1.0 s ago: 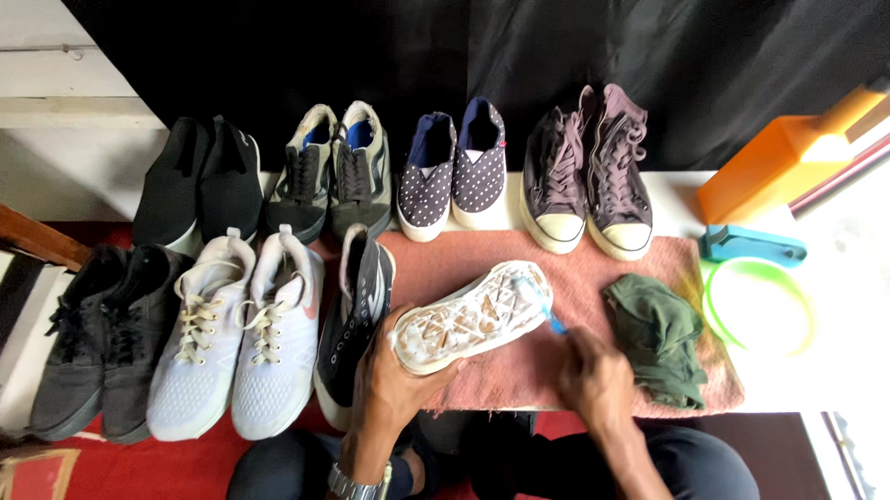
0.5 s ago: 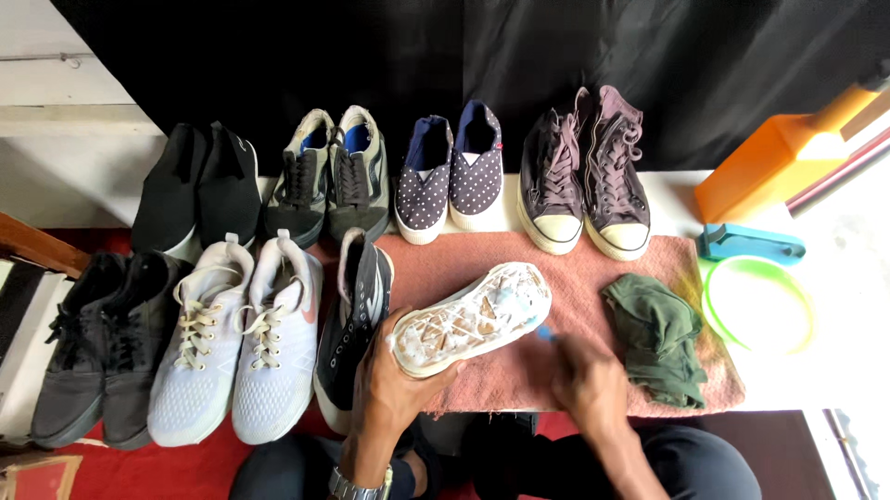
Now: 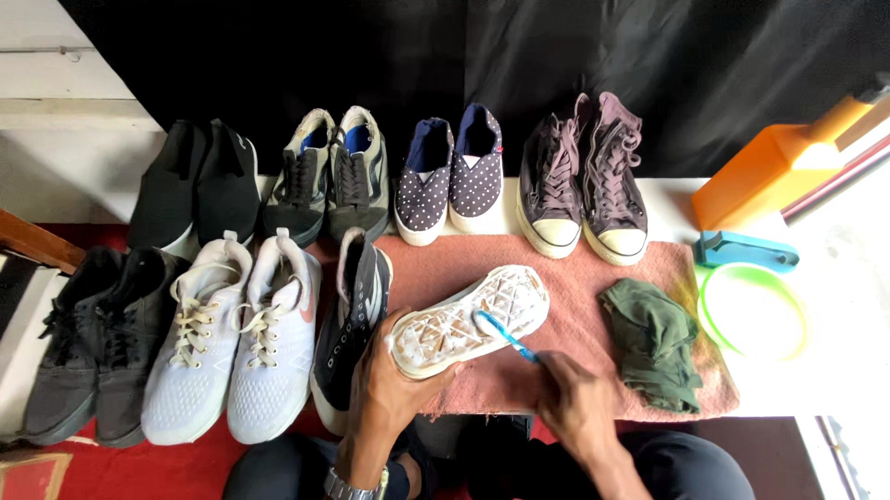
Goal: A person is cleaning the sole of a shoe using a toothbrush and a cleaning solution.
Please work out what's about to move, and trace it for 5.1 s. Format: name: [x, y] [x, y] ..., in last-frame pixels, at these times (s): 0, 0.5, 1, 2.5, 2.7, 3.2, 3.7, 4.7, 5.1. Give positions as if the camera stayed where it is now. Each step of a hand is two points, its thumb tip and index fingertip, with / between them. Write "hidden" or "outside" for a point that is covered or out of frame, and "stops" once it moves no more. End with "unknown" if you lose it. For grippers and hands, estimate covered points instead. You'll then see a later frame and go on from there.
blue toothbrush: [521, 349] [543, 338] [555, 331] [550, 334] [505, 358] [534, 334] [473, 374] [488, 348] [460, 370]
right hand: [546, 379]/[537, 358] [557, 370]/[561, 374] [577, 363]/[565, 350] [563, 368]/[560, 349] [530, 389]/[521, 378] [552, 362]/[542, 355] [514, 414]/[493, 391] [508, 376]/[504, 379] [501, 405]/[480, 392]

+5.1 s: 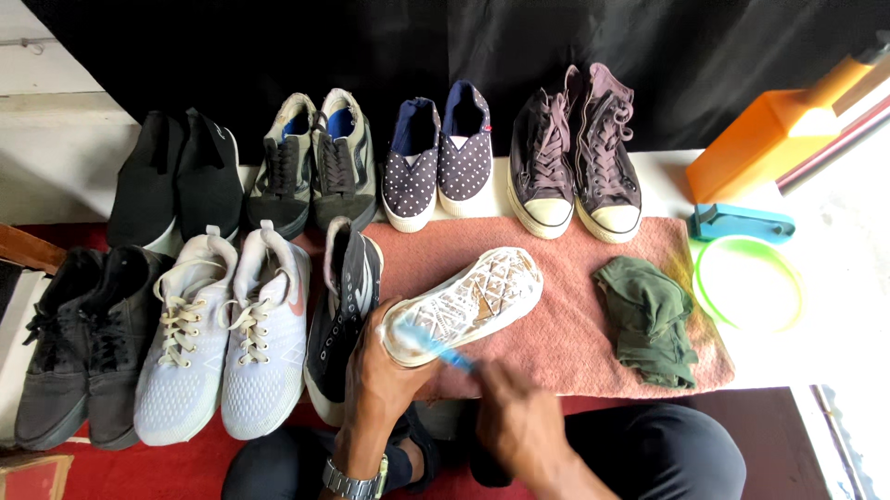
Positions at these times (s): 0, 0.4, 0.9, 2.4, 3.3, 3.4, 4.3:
blue toothbrush: [452, 357] [445, 361] [501, 334] [537, 316] [593, 289] [596, 286] [752, 304]
right hand: [495, 390]/[474, 378] [494, 400]/[475, 384] [531, 372]/[514, 351] [560, 345]/[550, 336] [603, 321]/[600, 299] [608, 326]/[601, 298] [626, 293]/[665, 271]

